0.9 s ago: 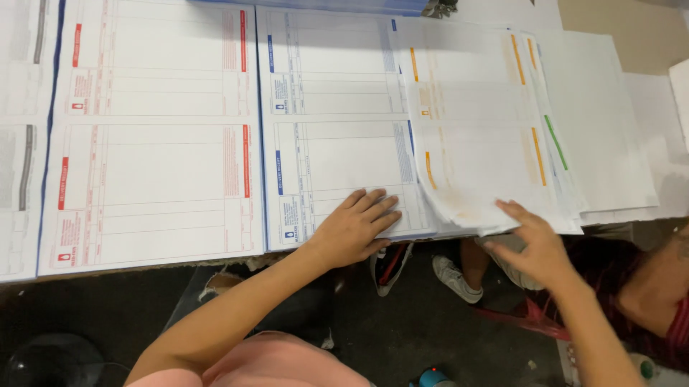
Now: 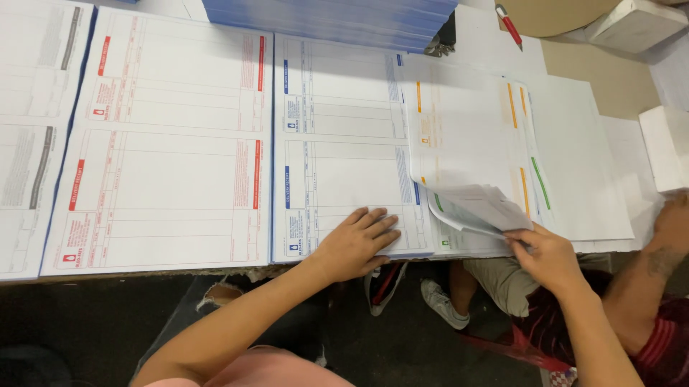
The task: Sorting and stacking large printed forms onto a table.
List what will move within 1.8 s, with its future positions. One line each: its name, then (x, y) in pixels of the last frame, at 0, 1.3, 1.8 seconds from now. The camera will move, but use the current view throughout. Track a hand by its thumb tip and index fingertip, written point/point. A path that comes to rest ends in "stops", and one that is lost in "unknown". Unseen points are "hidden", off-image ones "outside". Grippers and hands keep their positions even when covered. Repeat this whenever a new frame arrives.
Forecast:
bundle of orange-printed forms: (469, 145) (399, 92) (284, 163)
left hand: (385, 261)/(396, 232) (186, 84)/(193, 72) (164, 141)/(150, 112)

